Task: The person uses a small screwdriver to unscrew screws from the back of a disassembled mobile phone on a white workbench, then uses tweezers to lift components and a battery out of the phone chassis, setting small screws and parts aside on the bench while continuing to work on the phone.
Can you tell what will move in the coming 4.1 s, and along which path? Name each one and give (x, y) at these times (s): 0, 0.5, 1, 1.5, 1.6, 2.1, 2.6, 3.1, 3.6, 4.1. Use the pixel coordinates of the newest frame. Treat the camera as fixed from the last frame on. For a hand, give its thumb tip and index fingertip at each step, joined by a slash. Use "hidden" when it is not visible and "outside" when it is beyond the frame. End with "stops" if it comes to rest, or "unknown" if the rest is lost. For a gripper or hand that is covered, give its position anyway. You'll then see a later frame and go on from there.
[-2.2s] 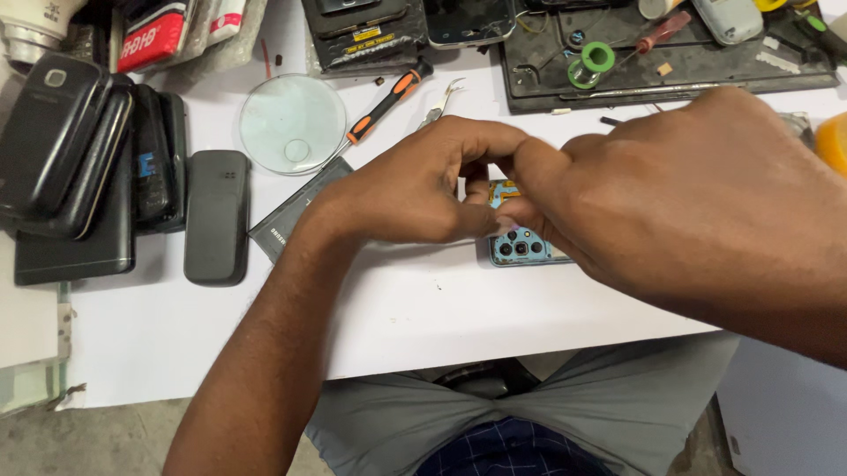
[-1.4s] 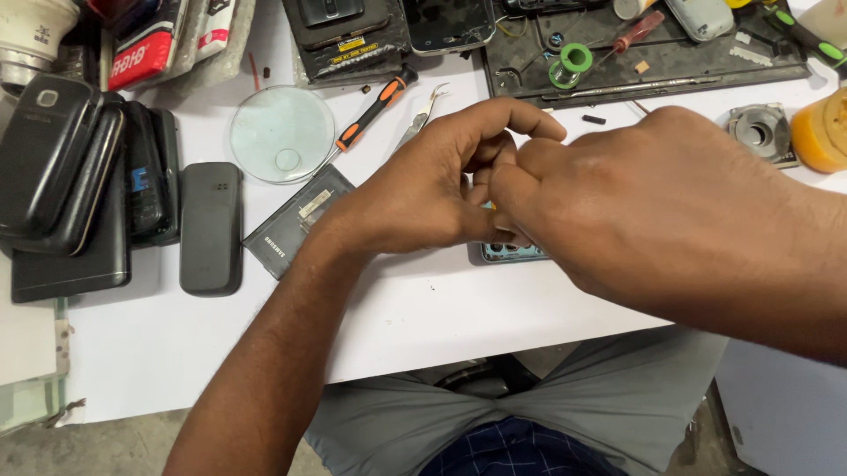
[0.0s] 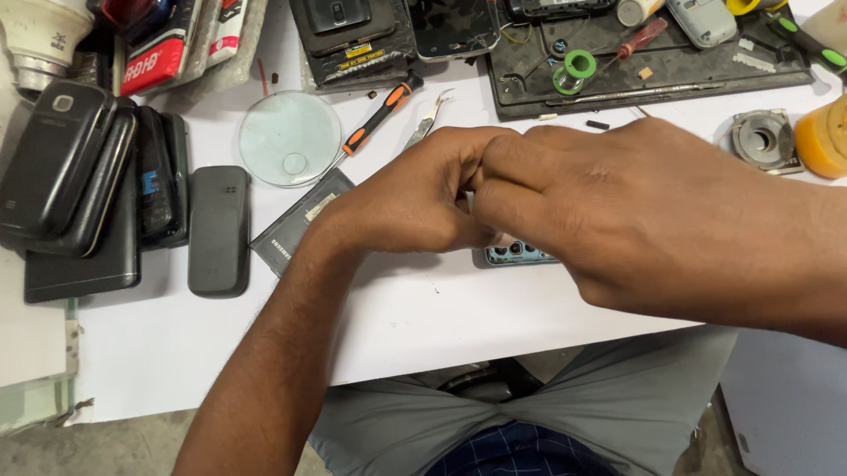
purple screwdriver: hidden hidden (504, 227) (502, 224) (502, 224) (500, 221) (507, 226) (544, 122) (475, 131) (468, 151)
opened light blue smartphone: (536, 246) (531, 246) (532, 248) (533, 246) (533, 246) (532, 247) (532, 248) (564, 219) (562, 218) (576, 206)
left hand: (501, 242)/(536, 189) (500, 247)/(535, 186) (500, 247)/(527, 198) (497, 246)/(531, 193) (500, 248)/(535, 188) (498, 250)/(533, 190) (499, 249)/(534, 193) (515, 178)/(519, 162) (476, 179)/(454, 164) (446, 198)/(453, 188)
right hand: (576, 232)/(496, 204) (552, 227)/(497, 193) (530, 224)/(516, 193) (547, 224)/(516, 191) (549, 227)/(500, 198) (551, 226)/(495, 199) (545, 230)/(508, 202) (565, 150)/(572, 54) (495, 242)/(503, 233) (488, 244)/(481, 218)

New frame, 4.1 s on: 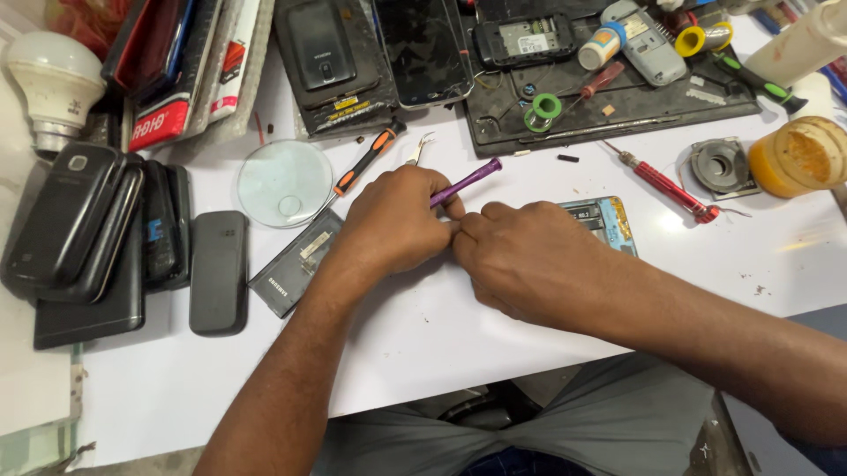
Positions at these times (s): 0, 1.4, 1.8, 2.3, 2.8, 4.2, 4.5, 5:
purple screwdriver: (463, 184) (474, 178) (474, 168) (448, 130) (481, 158) (480, 204) (480, 214) (442, 289)
opened light blue smartphone: (569, 231) (541, 244) (558, 240) (562, 240) (559, 234) (534, 243) (534, 264) (506, 331)
left hand: (444, 229)/(450, 219) (473, 236)/(460, 220) (483, 212)/(464, 211) (469, 168)/(451, 175) (486, 215)/(473, 195) (473, 256)/(469, 235) (472, 267)/(469, 242) (438, 340)/(433, 316)
right hand: (487, 272)/(479, 247) (539, 238)/(548, 227) (580, 203)/(578, 190) (518, 123)/(523, 114) (548, 159)/(549, 146) (515, 260)/(517, 247) (520, 282)/(527, 276) (483, 365)/(482, 346)

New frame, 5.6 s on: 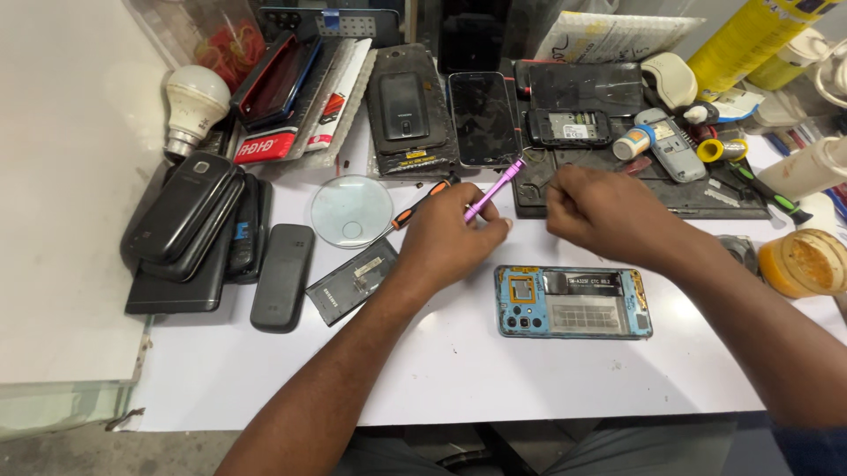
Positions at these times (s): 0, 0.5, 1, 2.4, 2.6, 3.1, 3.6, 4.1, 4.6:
purple screwdriver: (492, 192) (479, 187) (544, 202) (528, 240) (516, 248) (523, 249) (512, 253) hidden hidden
opened light blue smartphone: (573, 303) (573, 303) (573, 303) (573, 303) (557, 296) (561, 299) (559, 295) (556, 299) (544, 288)
left hand: (505, 229)/(485, 226) (489, 212)/(471, 205) (524, 226)/(517, 228) (514, 265)/(524, 250) (490, 281)/(509, 253) (488, 286)/(506, 259) (488, 282)/(504, 256) (480, 280)/(493, 257) (457, 267)/(470, 248)
right hand: (555, 216)/(565, 210) (526, 185)/(522, 177) (556, 211)/(537, 208) (532, 223)/(573, 234) (517, 236)/(562, 231) (543, 252)/(561, 232) (533, 253)/(535, 229) (515, 280)/(533, 265) (490, 248)/(511, 244)

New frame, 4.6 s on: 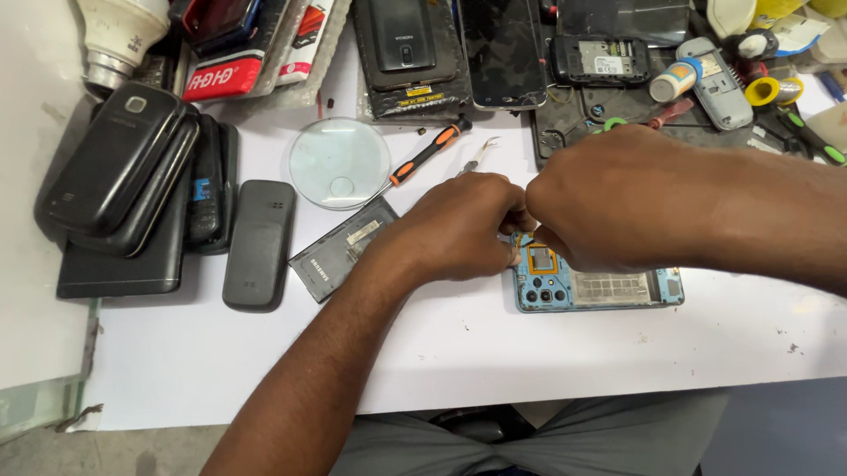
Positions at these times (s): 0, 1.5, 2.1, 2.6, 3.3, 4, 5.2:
purple screwdriver: hidden (569, 251) (583, 257) (588, 274) (579, 284) (585, 275) (592, 342)
opened light blue smartphone: (597, 274) (602, 303) (621, 313) (629, 317) (614, 309) stops
left hand: (504, 255)/(519, 230) (556, 271)/(571, 239) (566, 274)/(587, 241) (551, 288)/(593, 253) (524, 275)/(544, 251) (519, 276)/(544, 253) (519, 276)/(533, 254)
right hand: (555, 236)/(581, 230) (580, 269)/(548, 224) (610, 268)/(581, 248) (611, 279)/(603, 249) (623, 295)/(583, 264) (597, 297)/(587, 241) (599, 287)/(577, 250)

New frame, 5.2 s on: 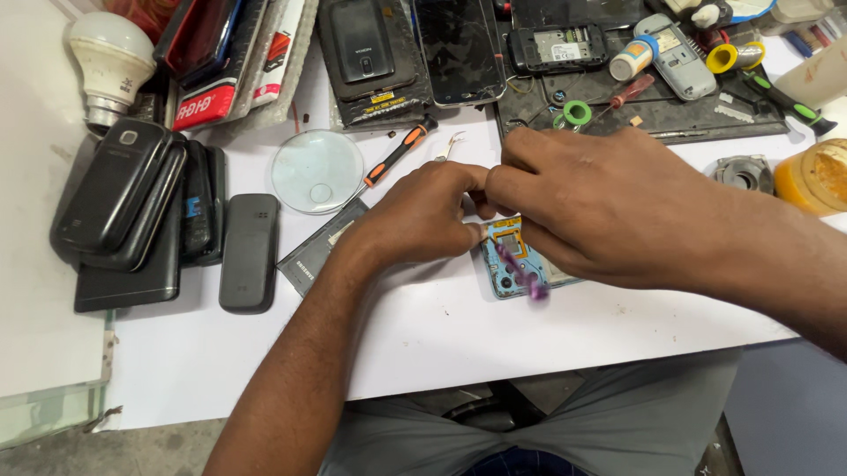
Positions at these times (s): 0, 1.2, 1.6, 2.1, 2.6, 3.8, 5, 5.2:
left hand: (474, 235)/(485, 214) (478, 228)/(497, 209) (479, 228)/(498, 194) (473, 229)/(485, 187) (473, 226)/(485, 185) (465, 241)/(479, 194) (462, 206)/(474, 172) (469, 209)/(481, 176)
right hand: (521, 224)/(498, 193) (550, 222)/(546, 204) (517, 245)/(516, 231) (492, 235)/(492, 215) (490, 234)/(491, 216) (490, 252)/(487, 218) (536, 119)/(546, 105) (535, 126)/(539, 116)

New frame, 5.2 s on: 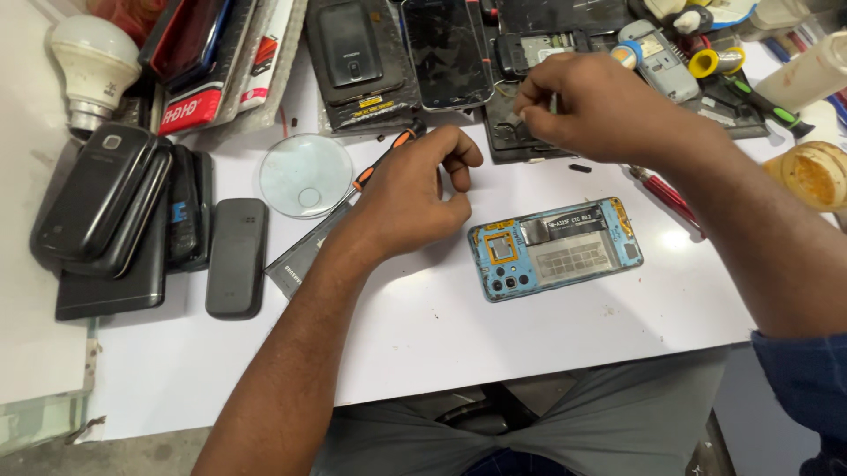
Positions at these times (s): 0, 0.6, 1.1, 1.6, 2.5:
opened light blue smartphone: (556, 249) (556, 249) (556, 249) (556, 249) (565, 277)
left hand: (459, 202)/(471, 168) (477, 206)/(488, 177) (476, 203)/(484, 176) (475, 207)/(484, 182) (522, 265)/(524, 231)
right hand: (525, 118)/(529, 108) (568, 141)/(557, 130) (549, 127)/(562, 121) (567, 127)/(584, 119) (604, 287)/(610, 249)

